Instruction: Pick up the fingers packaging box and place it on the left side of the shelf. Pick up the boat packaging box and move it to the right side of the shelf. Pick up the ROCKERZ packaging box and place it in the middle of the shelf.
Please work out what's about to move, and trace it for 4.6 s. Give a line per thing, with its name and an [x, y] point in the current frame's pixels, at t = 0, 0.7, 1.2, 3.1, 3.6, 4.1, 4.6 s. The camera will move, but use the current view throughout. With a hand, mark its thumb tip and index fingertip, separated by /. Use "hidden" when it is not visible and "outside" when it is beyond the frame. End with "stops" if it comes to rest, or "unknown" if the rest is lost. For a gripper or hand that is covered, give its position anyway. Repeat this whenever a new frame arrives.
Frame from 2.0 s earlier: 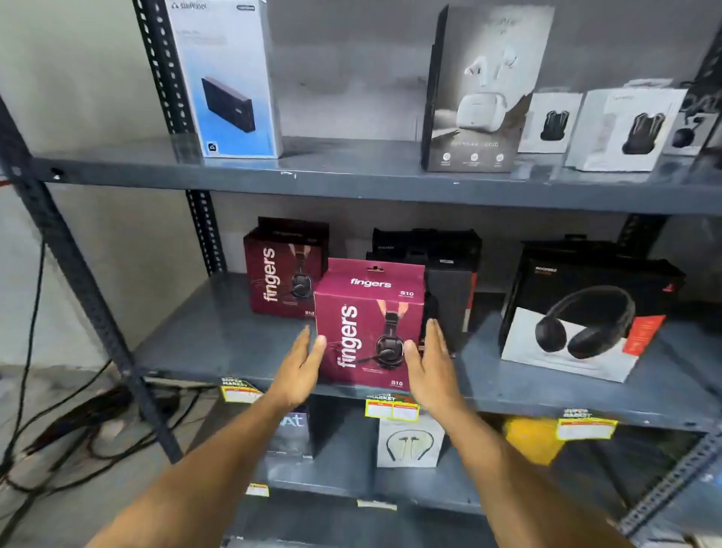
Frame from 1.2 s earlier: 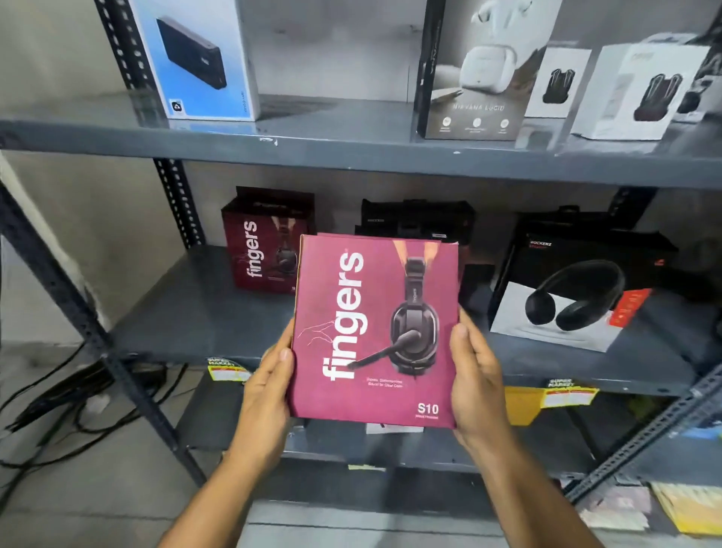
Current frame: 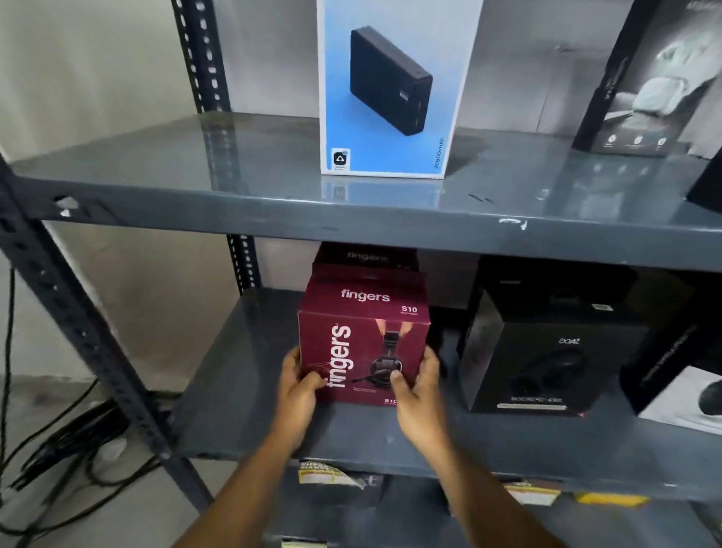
magenta fingers headset box: [362, 342] [389, 327] stops
black boAt Rockerz 430 box: [549, 356] [549, 356] [563, 408] [426, 402] stops
black, white and red Rockerz headphone box: [683, 373] [683, 373] [683, 373] [683, 373] [695, 361] [694, 394] [659, 427]
left hand: [325, 380]/[315, 347] [490, 399]/[453, 366] [540, 451]/[528, 412] outside/[558, 520] outside/[667, 353] [717, 429]/[698, 392] [655, 442]/[635, 403]
right hand: [395, 375]/[417, 346] [593, 384]/[621, 367] [639, 415]/[644, 379] [644, 406]/[648, 390] outside outside outside

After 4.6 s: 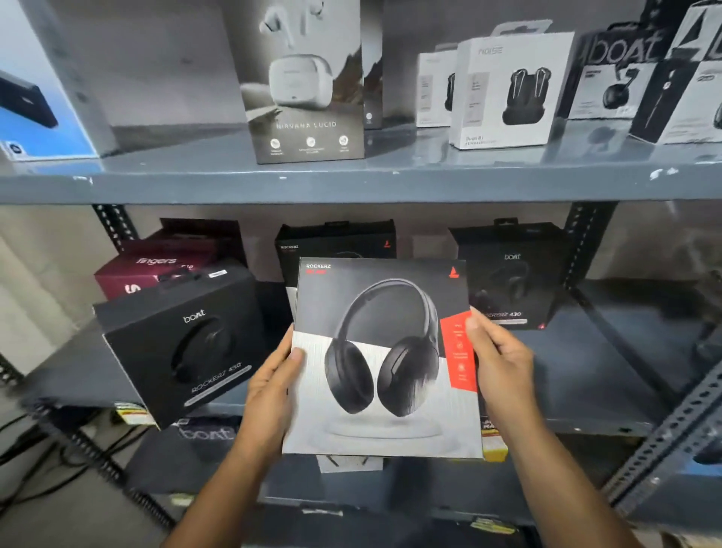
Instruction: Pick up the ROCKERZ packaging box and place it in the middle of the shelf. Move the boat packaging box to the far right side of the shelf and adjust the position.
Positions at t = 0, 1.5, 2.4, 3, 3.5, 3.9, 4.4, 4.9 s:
black boAt Rockerz 430 box: [190, 345] [190, 345] [196, 360] [294, 374] [421, 366] [512, 319] [510, 305] [509, 309]
black, white and red Rockerz headphone box: [384, 356] [331, 289] stops
left hand: [303, 352]/[306, 326] [271, 428]/[264, 407] [127, 405]/[114, 384] [208, 393]/[229, 369] [364, 384]/[354, 342] [459, 343]/[444, 308] [482, 335]/[445, 301] [487, 333]/[462, 310]
right hand: [466, 321]/[465, 309] [299, 355]/[303, 323] [252, 376]/[266, 335] [367, 353]/[369, 341] [495, 363]/[499, 344] [556, 323]/[567, 313] [590, 271]/[555, 276] [583, 279]/[552, 288]

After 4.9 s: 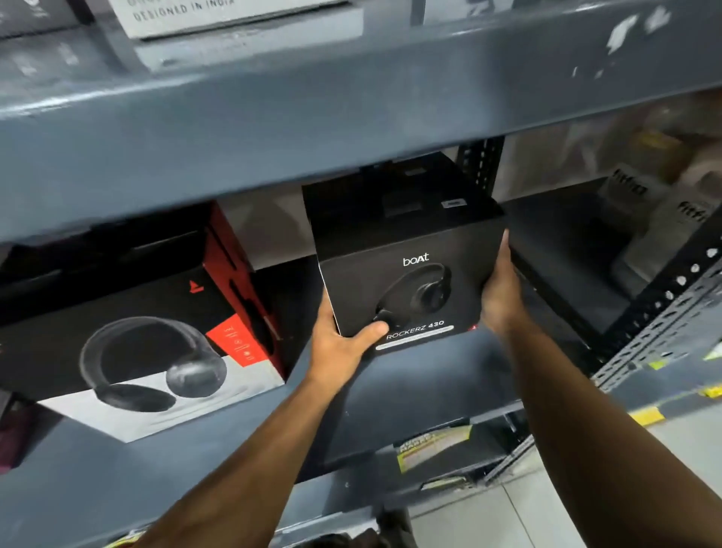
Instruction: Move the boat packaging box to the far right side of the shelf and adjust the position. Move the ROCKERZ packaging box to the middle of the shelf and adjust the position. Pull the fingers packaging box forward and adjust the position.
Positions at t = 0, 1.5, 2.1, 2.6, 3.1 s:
black, white and red Rockerz headphone box: [141, 356] [151, 352] [145, 349] [135, 356] [22, 394]
left hand: [386, 330]/[355, 297] [111, 382]/[109, 371] [119, 392]/[115, 381] [109, 403]/[111, 368] outside
right hand: [492, 227]/[458, 238] [223, 392]/[247, 340] [233, 381]/[256, 339] [236, 390]/[257, 341] outside

